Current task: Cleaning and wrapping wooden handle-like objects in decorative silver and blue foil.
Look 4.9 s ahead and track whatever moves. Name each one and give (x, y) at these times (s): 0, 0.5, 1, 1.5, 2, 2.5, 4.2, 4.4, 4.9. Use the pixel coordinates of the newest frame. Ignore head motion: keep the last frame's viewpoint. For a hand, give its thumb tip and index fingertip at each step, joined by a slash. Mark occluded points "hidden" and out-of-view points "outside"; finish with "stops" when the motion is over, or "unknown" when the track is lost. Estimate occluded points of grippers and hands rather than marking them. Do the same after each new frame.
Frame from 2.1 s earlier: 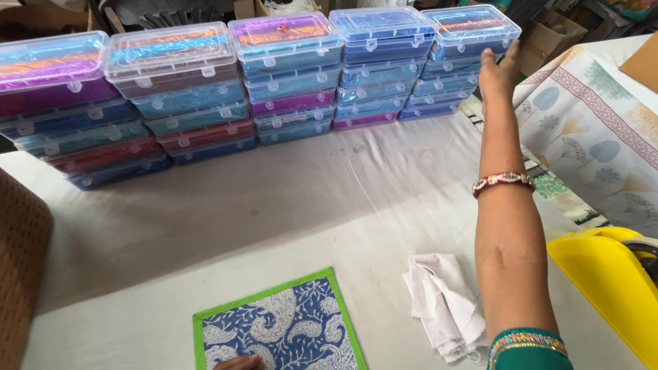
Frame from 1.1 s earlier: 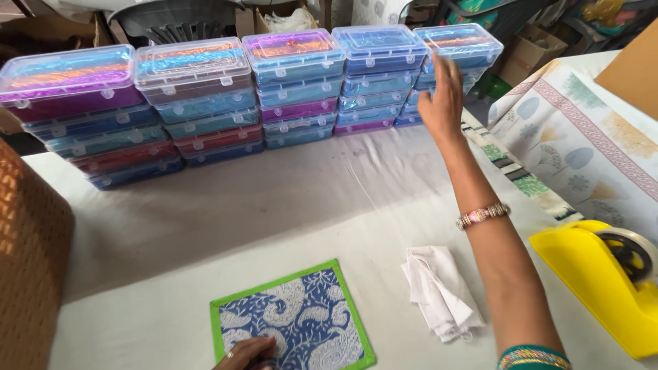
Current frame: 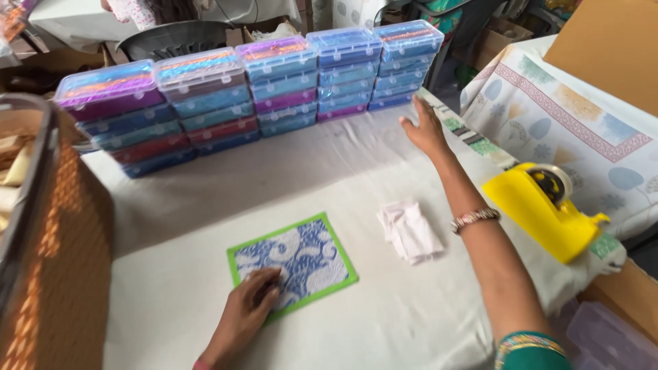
white wiping cloth: (410, 231) (410, 231) (410, 231) (396, 229) (390, 240) (364, 217) (362, 225) (354, 216) (325, 207)
right hand: (400, 120)/(414, 95) (389, 69)/(409, 46) (389, 81)/(406, 59) (395, 243)/(397, 213) (395, 250)/(393, 231) (369, 234)/(368, 215) (371, 234)/(369, 218) (364, 228)/(361, 211) (333, 216)/(331, 200)

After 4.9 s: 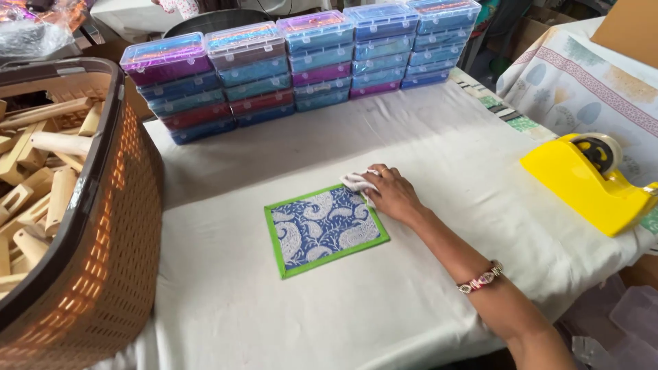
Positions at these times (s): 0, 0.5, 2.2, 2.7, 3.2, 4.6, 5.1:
white wiping cloth: (358, 184) (361, 187) (358, 186) (358, 184) (360, 181) (374, 171) (364, 183)
pale slotted wooden handle: hidden hidden hidden hidden outside (203, 249) (203, 249)
pale slotted wooden handle: hidden hidden hidden hidden outside (190, 261) (190, 261)
left hand: (111, 335)/(109, 256) (111, 268)/(106, 225) unknown

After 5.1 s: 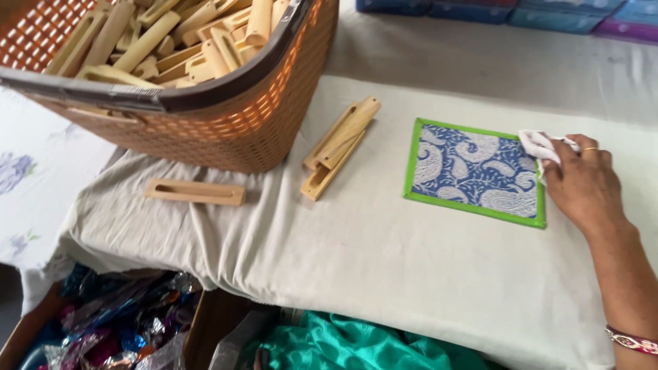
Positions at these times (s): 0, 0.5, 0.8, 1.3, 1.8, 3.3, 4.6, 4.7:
white wiping cloth: (540, 147) (536, 145) (536, 143) (540, 146) (541, 145) (551, 151) (551, 145) (561, 141)
pale slotted wooden handle: (349, 133) (349, 133) (353, 121) (349, 115) (356, 168) (224, 195) (479, 175) (484, 173)
brownish slotted wooden handle: (195, 192) (195, 192) (195, 192) (195, 192) (195, 192) (193, 194) (306, 136) (306, 136)
pale slotted wooden handle: (330, 168) (330, 168) (354, 193) (335, 162) stops
right hand: (547, 163)/(556, 141) (546, 163)/(554, 141) (546, 161)/(553, 139) (549, 163)/(555, 141) (549, 163)/(554, 141) (559, 166)/(567, 147) (558, 155)/(569, 137) (567, 154)/(579, 132)

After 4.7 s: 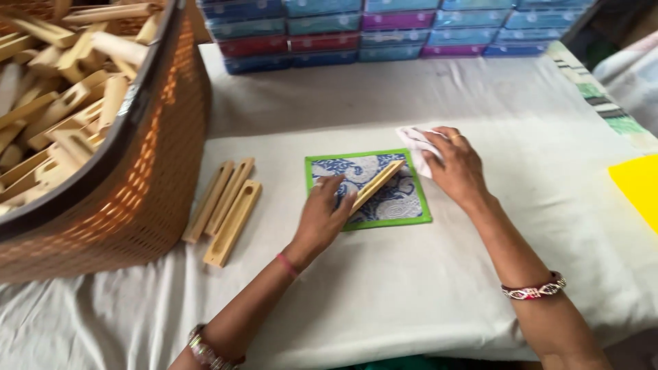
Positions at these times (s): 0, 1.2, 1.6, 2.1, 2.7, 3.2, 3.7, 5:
white wiping cloth: (416, 146) (432, 153) (374, 166) (391, 167) (394, 165) (384, 166) (390, 161) (351, 198)
pale slotted wooden handle: (374, 186) (364, 189) (354, 188) (361, 192) (363, 186) (355, 189) (355, 188) (334, 202)
left hand: (356, 197)/(343, 175) (330, 192)/(336, 193) (340, 214)/(329, 178) (344, 220)/(327, 172) (347, 213)/(337, 181) (341, 215)/(337, 191) (346, 204)/(338, 194) (341, 216)/(325, 165)
right hand: (424, 155)/(425, 136) (443, 151)/(440, 143) (376, 180)/(373, 158) (394, 179)/(395, 161) (399, 178)/(398, 159) (386, 184)/(386, 164) (400, 172)/(395, 155) (363, 205)/(350, 197)

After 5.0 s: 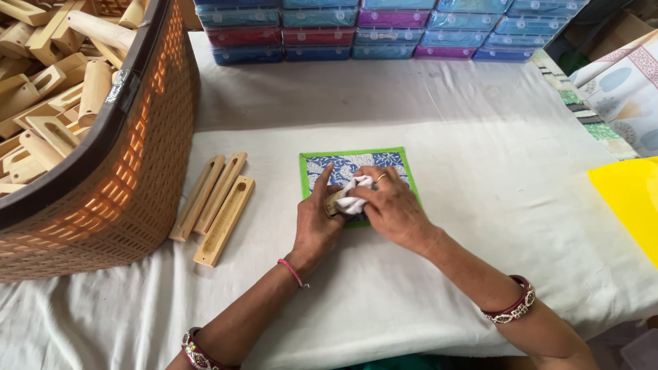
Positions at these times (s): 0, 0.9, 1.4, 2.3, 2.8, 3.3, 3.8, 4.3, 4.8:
white wiping cloth: (354, 196) (383, 170) (357, 185) (354, 177) (338, 197) (386, 162) (375, 167) stops
pale slotted wooden handle: (337, 200) (357, 191) (342, 200) (344, 193) (368, 176) (356, 179) (357, 191) (355, 179) (355, 183)
left hand: (344, 215)/(329, 163) (340, 212)/(321, 160) (341, 218)/(327, 166) (320, 178)/(342, 191) (342, 206)/(342, 195) (347, 191)/(346, 202) (345, 209)/(346, 190) (348, 203)/(335, 168) (353, 210)/(343, 181)
right hand: (366, 204)/(353, 196) (390, 187)/(377, 172) (371, 204)/(354, 184) (370, 198)/(350, 175) (360, 211)/(339, 190) (395, 175)/(382, 154) (386, 186)/(372, 168) (390, 188)/(376, 172) (383, 182)/(370, 176)

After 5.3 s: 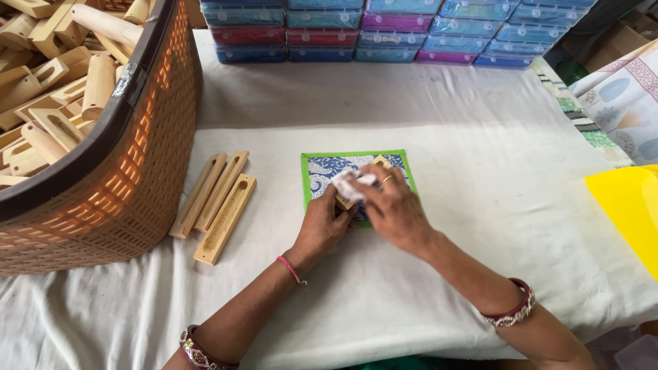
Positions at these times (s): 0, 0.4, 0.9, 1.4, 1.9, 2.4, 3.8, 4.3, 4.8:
white wiping cloth: (351, 185) (385, 169) (367, 185) (373, 166) (383, 160) (379, 161) (370, 184) (376, 200) (376, 200)
pale slotted wooden handle: (360, 185) (360, 185) (358, 184) (361, 185) (361, 183) (357, 184) (352, 153) (369, 177) (452, 150)
left hand: (352, 209)/(347, 191) (351, 214)/(349, 179) (349, 214)/(352, 178) (353, 211)/(350, 178) (358, 210)/(347, 180) (350, 188)/(348, 195) (327, 182)/(334, 171) (345, 199)/(351, 178) (281, 179)/(275, 177)
right hand: (371, 200)/(356, 178) (394, 176)/(379, 173) (374, 192)/(363, 187) (389, 184)/(377, 162) (399, 176)/(383, 156) (397, 173)/(382, 155) (380, 197)/(366, 181) (385, 175)/(395, 149) (449, 161)/(462, 142)

